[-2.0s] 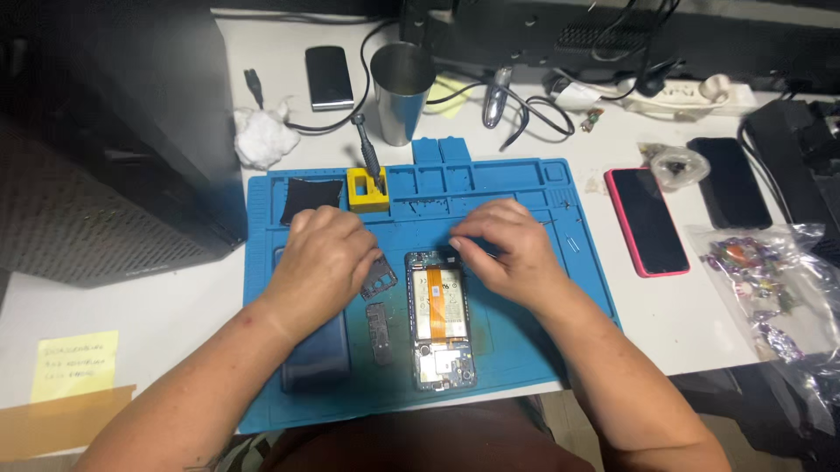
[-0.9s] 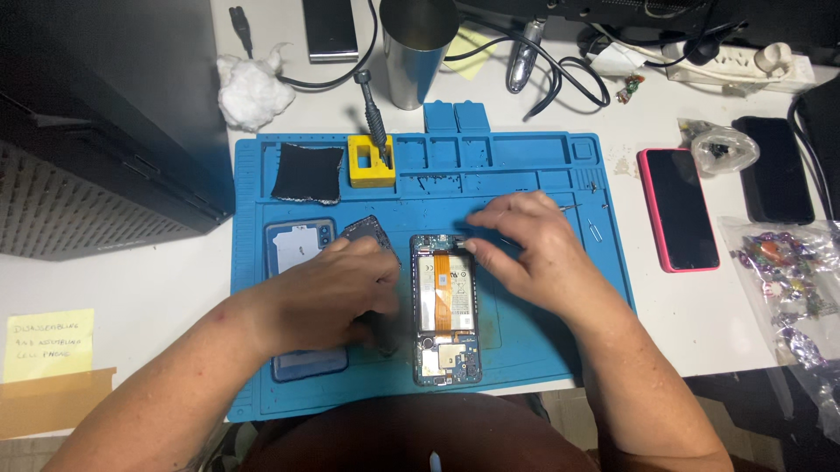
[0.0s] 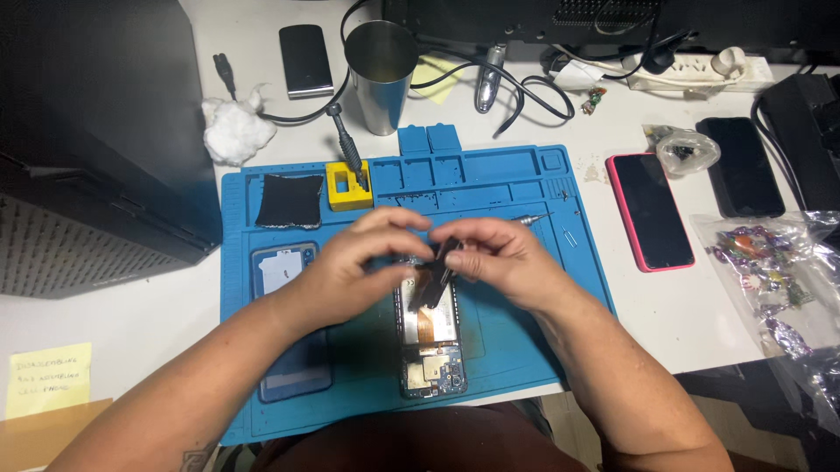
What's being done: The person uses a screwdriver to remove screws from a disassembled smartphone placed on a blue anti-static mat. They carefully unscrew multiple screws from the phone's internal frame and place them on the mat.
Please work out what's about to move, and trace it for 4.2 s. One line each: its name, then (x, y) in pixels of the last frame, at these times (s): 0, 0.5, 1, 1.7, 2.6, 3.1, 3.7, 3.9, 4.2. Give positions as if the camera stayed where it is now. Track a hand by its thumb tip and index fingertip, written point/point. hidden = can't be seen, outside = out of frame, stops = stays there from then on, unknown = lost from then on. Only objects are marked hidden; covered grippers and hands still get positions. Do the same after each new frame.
small black plastic phone cover piece: (436, 274) (416, 243) (422, 260) (421, 262) (429, 259) (438, 261) stops
silver precision screwdriver: (526, 220) (526, 220) (526, 220) (526, 220) (493, 230) (496, 226) (520, 206) (497, 216) (495, 216)
left hand: (417, 274)/(429, 257) (417, 263)/(423, 258) (390, 255)/(404, 246) (394, 262)/(402, 248) (400, 265)/(407, 249) (412, 273)/(432, 271) (407, 278)/(431, 270) stops
right hand: (449, 262)/(440, 233) (430, 259)/(430, 238) (432, 256)/(423, 250) (427, 252)/(417, 248) (497, 248)/(498, 228) (513, 235)/(505, 215) (503, 220)/(513, 202) (485, 238)/(488, 219) (483, 238)/(485, 221)

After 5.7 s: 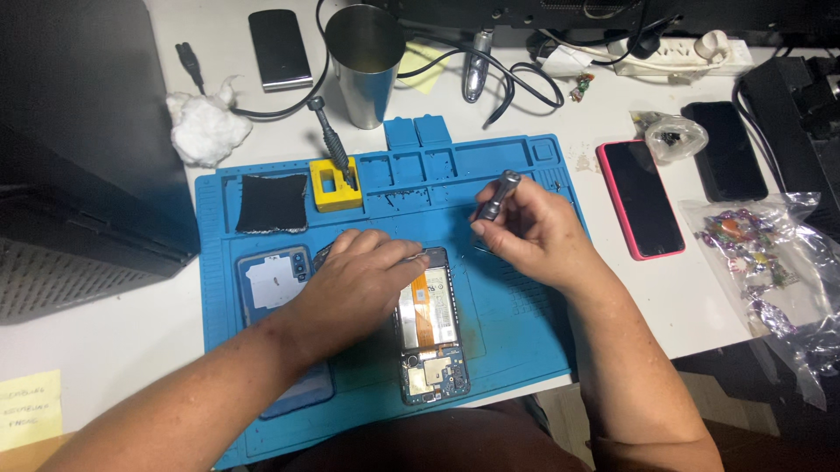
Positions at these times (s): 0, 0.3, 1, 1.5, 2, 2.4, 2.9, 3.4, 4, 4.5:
silver precision screwdriver: (492, 206) (484, 208) (472, 215) (470, 217) (468, 221) (465, 226) (464, 228) (459, 223) (461, 216) (464, 218)
left hand: (399, 280)/(429, 265) (402, 280)/(434, 263) (400, 277)/(433, 262) (399, 278)/(434, 263) (399, 277)/(434, 261) (402, 279)/(434, 262) (465, 245)/(456, 227) (457, 232)/(465, 240) (458, 235)/(471, 203) (462, 232)/(476, 231)
right hand: (472, 226)/(475, 204) (464, 225)/(470, 201) (456, 231)/(463, 206) (453, 235)/(461, 210) (451, 236)/(459, 214) (445, 241)/(449, 223) (446, 240)/(463, 235) (444, 252)/(451, 244) (435, 249)/(451, 238) (444, 247)/(454, 237)

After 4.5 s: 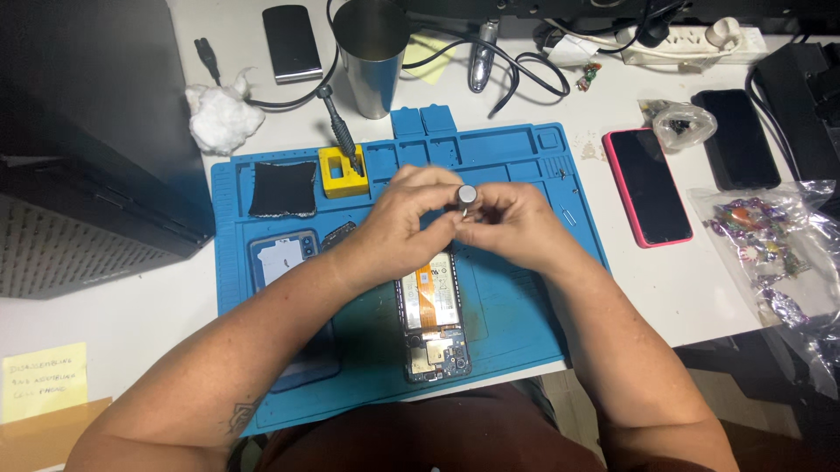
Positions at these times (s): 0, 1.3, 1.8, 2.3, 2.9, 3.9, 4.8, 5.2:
silver precision screwdriver: (466, 202) (496, 231) (495, 231) (502, 214) (477, 205) stops
left hand: (462, 213)/(475, 213) (444, 244)/(443, 246) (441, 246)/(444, 246) (413, 236)/(409, 238) (405, 242)/(398, 239) (408, 243)/(406, 244) (401, 251)/(407, 248) (409, 257)/(409, 253)
right hand: (446, 232)/(457, 222) (475, 249)/(476, 247) (471, 247)/(473, 245) (485, 231)/(481, 228) (456, 217)/(453, 208) stops

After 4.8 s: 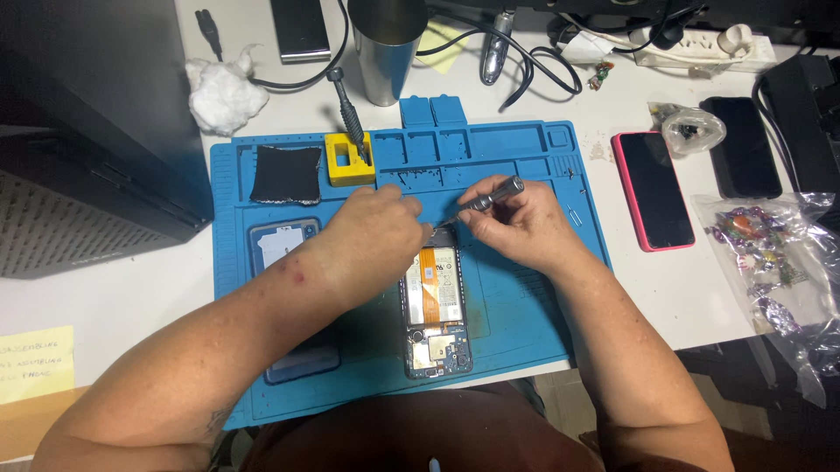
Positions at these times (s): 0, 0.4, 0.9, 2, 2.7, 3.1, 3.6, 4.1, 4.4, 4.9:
silver precision screwdriver: (482, 202) (485, 201) (482, 203) (478, 204) (476, 212) (472, 203) (462, 192) (455, 188) (452, 186) (464, 193)
left hand: (407, 243)/(412, 240) (414, 249)/(414, 245) (417, 248)/(413, 249) (408, 241)/(411, 243) (459, 213)/(461, 212) (459, 214)/(470, 205) (453, 200)/(459, 198) (451, 197)/(452, 196) (453, 199)/(444, 191) (451, 203)/(459, 194)
right hand: (462, 212)/(460, 206) (463, 211)/(463, 204) (460, 213)/(461, 206) (458, 217)/(458, 208) (445, 221)/(446, 209) (441, 226)/(441, 207) (429, 230)/(451, 208) (424, 229)/(434, 215) (427, 227)/(444, 210) (433, 224)/(457, 212)

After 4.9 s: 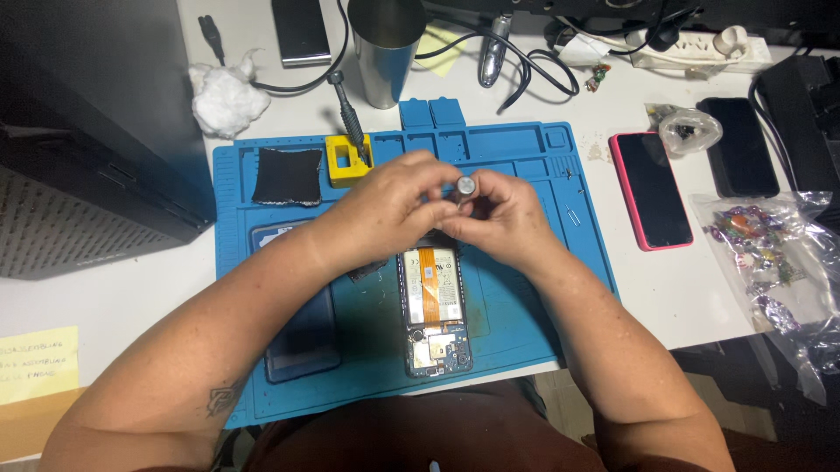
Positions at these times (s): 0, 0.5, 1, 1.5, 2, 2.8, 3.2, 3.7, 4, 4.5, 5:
silver precision screwdriver: (463, 191) (525, 187) (502, 208) (499, 210) (488, 206) (459, 205) (459, 204) (456, 206) (455, 208) (441, 217) (443, 216)
left hand: (451, 201)/(458, 192) (445, 313)/(446, 296) (450, 321)/(439, 302) (433, 301)/(424, 290) (393, 254)/(391, 228) (387, 260)/(386, 238) (387, 260)/(386, 238) (386, 259)/(386, 236) (388, 259)/(397, 234) (390, 257)/(395, 237) (390, 256)/(398, 230)
right hand: (433, 223)/(457, 210) (499, 194)/(500, 196) (478, 219)/(482, 221) (475, 221)/(480, 222) (466, 211)/(469, 211) (434, 210)/(435, 208) (436, 207)/(438, 207) (432, 211)/(433, 209) (431, 214)/(436, 209) (418, 224)/(421, 212) (421, 224)/(424, 212)

